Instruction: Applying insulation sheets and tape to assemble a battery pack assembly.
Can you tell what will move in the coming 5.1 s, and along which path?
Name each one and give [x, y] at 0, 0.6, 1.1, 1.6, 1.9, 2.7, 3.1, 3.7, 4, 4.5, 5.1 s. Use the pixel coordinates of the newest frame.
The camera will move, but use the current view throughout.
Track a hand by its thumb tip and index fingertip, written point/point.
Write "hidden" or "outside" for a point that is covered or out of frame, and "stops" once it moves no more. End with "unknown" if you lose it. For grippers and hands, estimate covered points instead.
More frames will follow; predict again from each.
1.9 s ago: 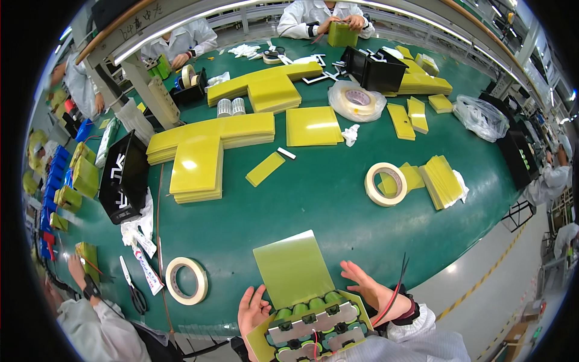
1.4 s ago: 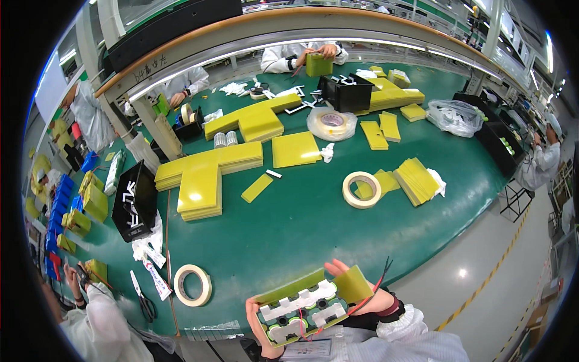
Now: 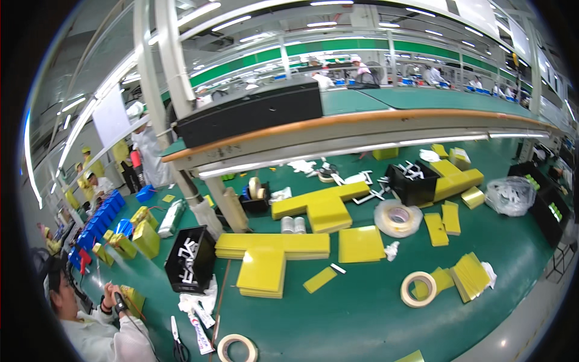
right hand: [381, 336]/[380, 339] [364, 315]/[363, 318] [379, 347]/[379, 349] [494, 351]/[489, 355] outside/[434, 360] outside/[373, 356] outside/[405, 335] outside outside outside outside

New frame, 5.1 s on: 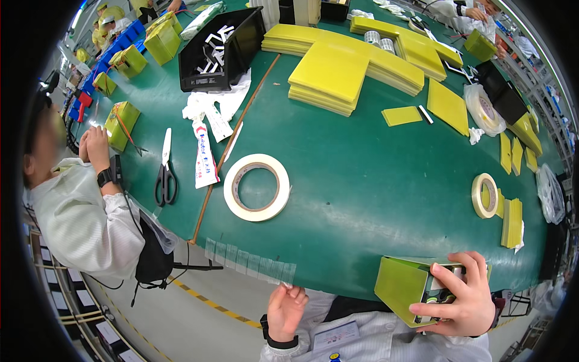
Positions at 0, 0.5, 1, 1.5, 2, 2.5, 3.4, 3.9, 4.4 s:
battery pack with yellow insulation wrap: [427, 290] [428, 290] [427, 290] [428, 290] [426, 289] [422, 278] [389, 259] [398, 267] [420, 216]
clear tape strip: [288, 273] [288, 273] [288, 274] [289, 274] [272, 286] hidden hidden hidden hidden
left hand: [279, 287]/[288, 288] [284, 288]/[288, 286] [276, 288]/[282, 286] [281, 283]/[285, 284] [269, 292]/[262, 296] [394, 316]/[372, 231] [382, 296]/[351, 217] [322, 296]/[335, 227] [362, 233]/[353, 180]
right hand: [420, 328]/[413, 310] [421, 327]/[415, 311] [421, 327]/[413, 311] [422, 327]/[415, 311] [415, 326]/[404, 309] [404, 316]/[394, 295] [492, 256]/[490, 251] [416, 319]/[451, 238] [441, 257]/[464, 192]

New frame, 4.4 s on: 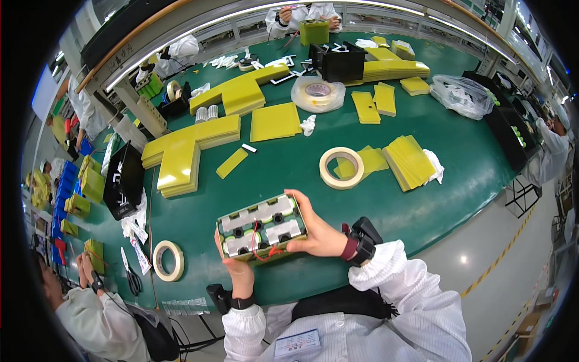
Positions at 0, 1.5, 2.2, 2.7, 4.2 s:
battery pack with yellow insulation wrap: [261, 228] [257, 212] [264, 213] [268, 214] [261, 215]
left hand: [220, 261]/[220, 227] [270, 228]/[249, 190] [283, 229]/[286, 201] [279, 231]/[282, 201] [277, 235]/[277, 205]
right hand: [283, 252]/[287, 188] [274, 240]/[278, 173] [283, 246]/[286, 179] [304, 278]/[294, 269] [286, 242]/[294, 209]

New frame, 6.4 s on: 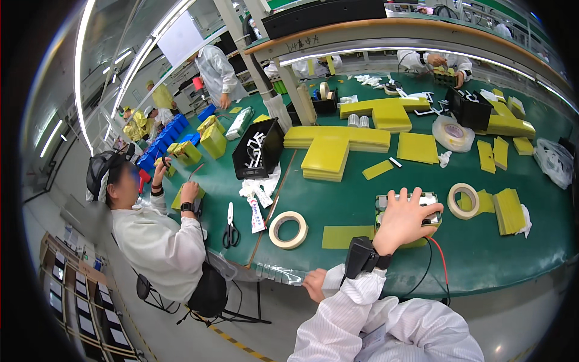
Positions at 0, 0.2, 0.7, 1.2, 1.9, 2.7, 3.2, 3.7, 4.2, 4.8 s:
clear tape strip: [298, 278] [298, 278] [302, 274] [345, 280] [438, 280] [418, 239] [418, 235] [420, 235] [416, 234] [408, 229]
left hand: [430, 229]/[436, 209] [430, 229]/[436, 209] [430, 229]/[436, 208] [428, 231]/[436, 210] [407, 236]/[415, 212] [404, 242]/[410, 216] [404, 243]/[412, 217] unknown
right hand: [305, 284]/[306, 282] [304, 282]/[306, 280] [310, 270]/[313, 268] [321, 272]/[322, 267] [444, 309]/[447, 290] [415, 262]/[420, 258] [419, 252]/[422, 250] [418, 247]/[423, 239] [418, 243]/[422, 239] [411, 241]/[415, 240]

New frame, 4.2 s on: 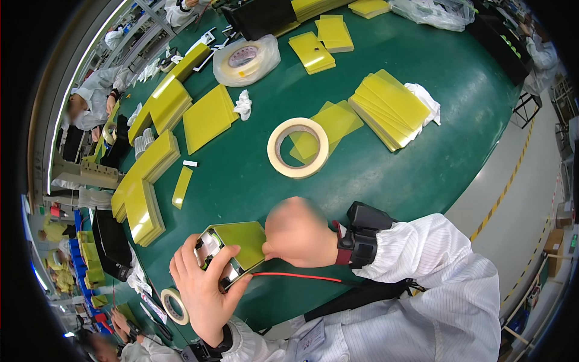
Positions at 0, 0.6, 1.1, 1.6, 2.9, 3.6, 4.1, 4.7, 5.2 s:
clear tape strip: [261, 246] [251, 240] [249, 238] [249, 237] [249, 238] [251, 234] [246, 228] hidden hidden
right hand: [269, 256]/[269, 251] [263, 255]/[267, 249] [263, 254]/[267, 247] [262, 254]/[265, 249] [260, 254]/[262, 246] [261, 252]/[254, 223] [245, 228]/[243, 213] [260, 202]/[253, 194] [268, 274]/[258, 220]

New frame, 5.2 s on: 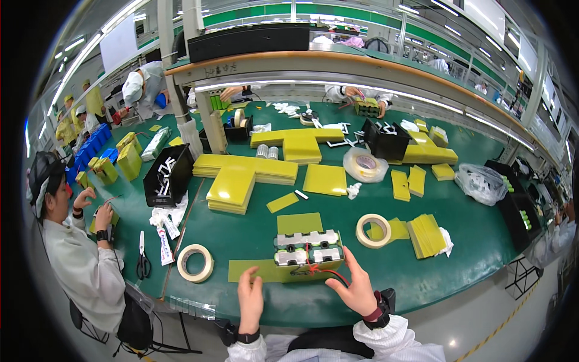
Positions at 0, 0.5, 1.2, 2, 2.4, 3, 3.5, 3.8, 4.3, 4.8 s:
battery pack with yellow insulation wrap: [308, 252] [308, 252] [308, 254] [309, 250] [297, 249] [295, 250] [299, 254] [301, 254] [302, 255] [305, 245]
left hand: [259, 280]/[256, 269] [242, 291]/[248, 281] [260, 289]/[247, 278] [269, 292]/[259, 274] [269, 295]/[258, 278] [258, 298]/[234, 284] [280, 309]/[263, 285] [295, 309]/[288, 282] [300, 311]/[294, 283] [299, 300]/[279, 274]
right hand: [326, 280]/[346, 247] [355, 222]/[348, 226] [337, 232]/[332, 231] [342, 234]/[340, 232] [351, 233]/[349, 231] [357, 233]/[351, 232] [357, 235]/[352, 233] [356, 235]/[350, 234] [365, 230]/[350, 230] [346, 287]/[331, 233]

